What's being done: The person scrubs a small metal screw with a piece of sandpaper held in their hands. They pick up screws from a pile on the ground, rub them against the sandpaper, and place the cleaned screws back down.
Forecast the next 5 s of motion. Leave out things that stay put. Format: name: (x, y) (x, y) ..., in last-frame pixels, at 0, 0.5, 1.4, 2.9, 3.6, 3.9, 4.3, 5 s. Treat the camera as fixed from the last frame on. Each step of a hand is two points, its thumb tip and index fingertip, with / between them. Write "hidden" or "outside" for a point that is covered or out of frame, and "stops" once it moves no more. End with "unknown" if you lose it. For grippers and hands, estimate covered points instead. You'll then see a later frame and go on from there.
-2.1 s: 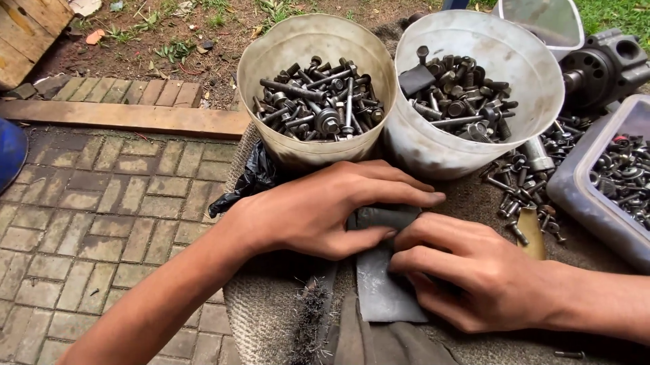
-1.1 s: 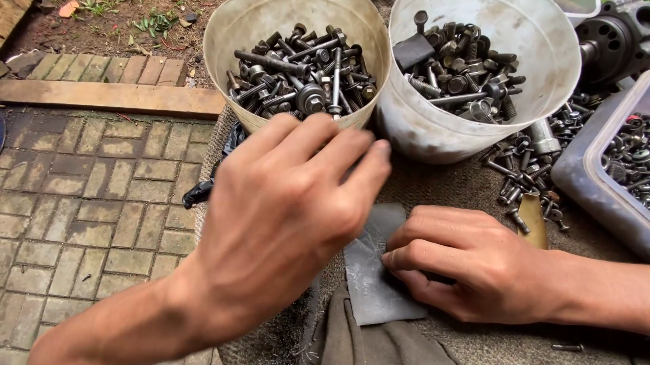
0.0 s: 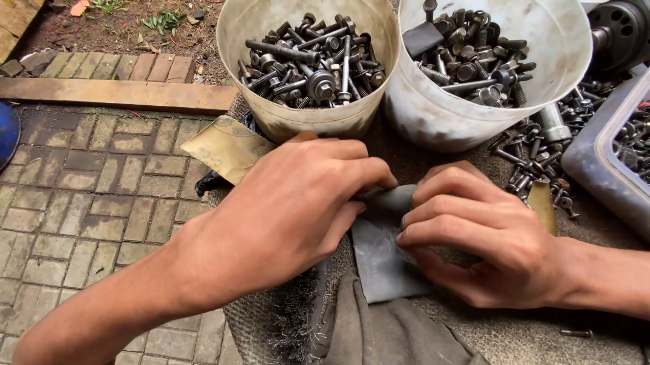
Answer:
gray sandpaper piece: (388, 245) (427, 219) (416, 232) (400, 214) (393, 217) (393, 214) (390, 212) (399, 205)
small metal screw: hidden (426, 216) (417, 213) (422, 202) (426, 197) (412, 203) hidden hidden
left hand: (359, 197)/(383, 192) (354, 221)/(393, 151) (380, 180)/(373, 182) (410, 223)/(412, 200) (397, 243)/(390, 212) (396, 242)/(400, 207) (400, 255)/(399, 202) (386, 216)/(393, 205)
right hand: (408, 255)/(404, 240) (435, 205)/(437, 206) (428, 214)/(428, 203) (420, 205)/(436, 193) (428, 195)/(442, 187) (416, 204)/(419, 197) (409, 215)/(411, 215) (430, 238)/(412, 237)

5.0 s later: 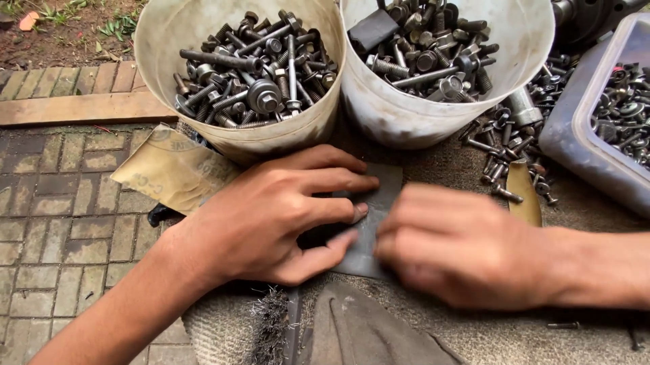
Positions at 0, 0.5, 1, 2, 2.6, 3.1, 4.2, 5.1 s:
gray sandpaper piece: (366, 221) (359, 229) stops
left hand: (353, 235)/(361, 220) (337, 227)/(364, 222) (332, 226)/(356, 233) (331, 229)/(355, 231) (331, 227)/(357, 229) (330, 224)/(355, 233) (338, 226)/(359, 228) (342, 225)/(358, 229)
right hand: (398, 260)/(383, 255) (391, 193)/(388, 189) (385, 233)/(372, 233) (383, 205)/(376, 207) (384, 197)/(372, 194) (389, 302)/(361, 287) (384, 207)/(375, 204) (384, 193)/(377, 192)

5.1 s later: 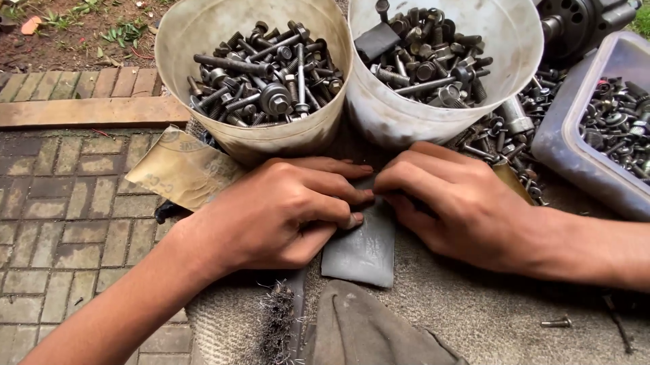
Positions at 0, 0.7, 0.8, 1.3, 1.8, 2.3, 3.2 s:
right hand: (388, 192)/(381, 190) (394, 228)/(381, 241) (396, 294)/(368, 283) (392, 197)/(380, 196) (394, 279)/(381, 269) (395, 231)/(386, 241) (397, 207)/(390, 216)

